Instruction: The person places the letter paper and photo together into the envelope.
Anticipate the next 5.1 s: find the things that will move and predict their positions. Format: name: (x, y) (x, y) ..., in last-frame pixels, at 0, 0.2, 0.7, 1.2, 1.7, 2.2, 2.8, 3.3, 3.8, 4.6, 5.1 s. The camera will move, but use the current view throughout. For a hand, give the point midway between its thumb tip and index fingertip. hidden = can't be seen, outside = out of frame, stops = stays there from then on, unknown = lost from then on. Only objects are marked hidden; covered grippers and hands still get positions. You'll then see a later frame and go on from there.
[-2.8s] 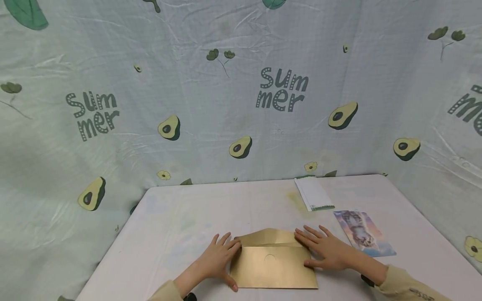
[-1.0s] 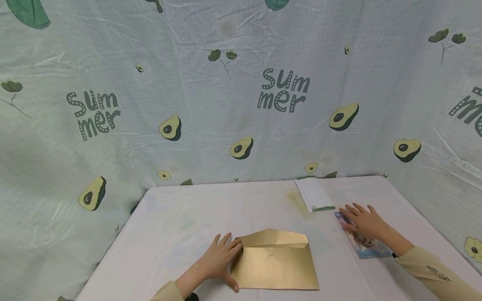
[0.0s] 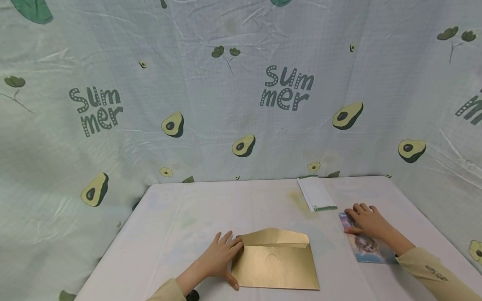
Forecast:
kitten photo: (366, 238) (367, 238) (371, 241) (378, 239) (352, 214) (330, 201) (305, 213) (292, 218) (290, 225) (281, 233) (277, 236)
right hand: (341, 222) (341, 222) (345, 220) (356, 209) (361, 194) (351, 191) (323, 199) (308, 202) (304, 208) (293, 217) (289, 221)

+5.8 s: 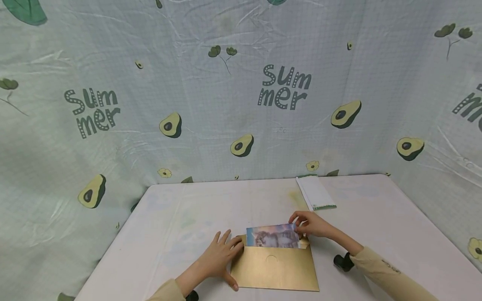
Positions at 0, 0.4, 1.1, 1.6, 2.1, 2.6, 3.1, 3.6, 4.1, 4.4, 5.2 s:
white letter paper with green borders: (316, 193) (316, 193) (316, 193) (316, 193) (316, 193) (316, 193) (316, 193) (316, 193) (311, 191) (310, 193) (311, 205)
right hand: (289, 226) (291, 232) (288, 237) (289, 244) (290, 245) (294, 237) (304, 205) (312, 186) (309, 186) (309, 188) (313, 193)

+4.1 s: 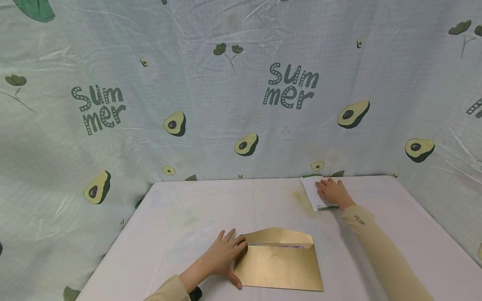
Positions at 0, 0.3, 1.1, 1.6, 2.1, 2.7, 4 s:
white letter paper with green borders: (319, 194) (318, 196) (318, 208) (317, 209) (317, 211) (323, 207) (323, 208)
right hand: (314, 187) (314, 189) (318, 194) (320, 196) (322, 194) (336, 188) (344, 197)

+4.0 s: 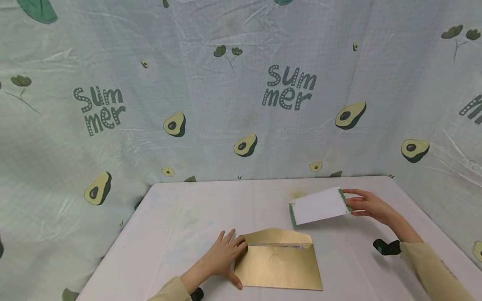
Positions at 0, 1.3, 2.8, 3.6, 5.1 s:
white letter paper with green borders: (320, 207) (305, 221) (286, 231) (277, 233) (277, 235)
right hand: (342, 197) (324, 206) (304, 217) (294, 223) (294, 224)

